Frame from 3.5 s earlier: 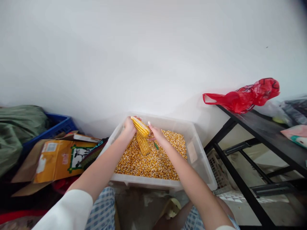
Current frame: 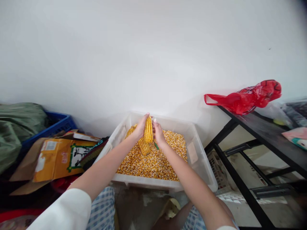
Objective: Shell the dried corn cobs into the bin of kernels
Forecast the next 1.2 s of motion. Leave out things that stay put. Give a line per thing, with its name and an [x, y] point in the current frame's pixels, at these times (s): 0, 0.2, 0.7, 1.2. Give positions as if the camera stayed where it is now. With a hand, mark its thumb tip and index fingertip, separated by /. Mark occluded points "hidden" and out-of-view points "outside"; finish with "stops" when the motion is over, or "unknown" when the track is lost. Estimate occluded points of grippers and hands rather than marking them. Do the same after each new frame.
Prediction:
dried yellow corn cob: [149, 130] [151, 133] [152, 136] [152, 135]
left hand: [149, 114]/[153, 118] [154, 117]/[155, 121] [155, 120]/[156, 125] [155, 120]/[156, 124]

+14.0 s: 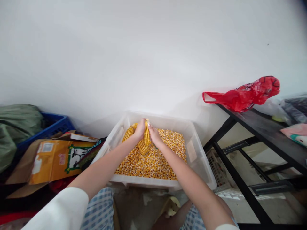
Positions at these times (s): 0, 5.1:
dried yellow corn cob: [147, 133] [140, 126]
right hand: [151, 124]/[145, 129] [146, 128]/[142, 133]

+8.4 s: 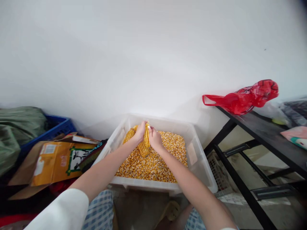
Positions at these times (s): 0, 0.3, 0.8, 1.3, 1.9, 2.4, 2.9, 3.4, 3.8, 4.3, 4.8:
dried yellow corn cob: [146, 135] [148, 134] [149, 137] [151, 136] [150, 134] [149, 136] [149, 137] [150, 136] [151, 136] [151, 136] [152, 133]
right hand: [150, 128]/[148, 128] [156, 125]/[150, 130] [153, 126]/[150, 131] [158, 123]/[152, 130] [153, 124]/[151, 127] [153, 126]/[151, 131] [152, 125]/[151, 131] [151, 126]/[150, 129] [158, 125]/[151, 129] [156, 125]/[151, 126] [158, 122]/[155, 124]

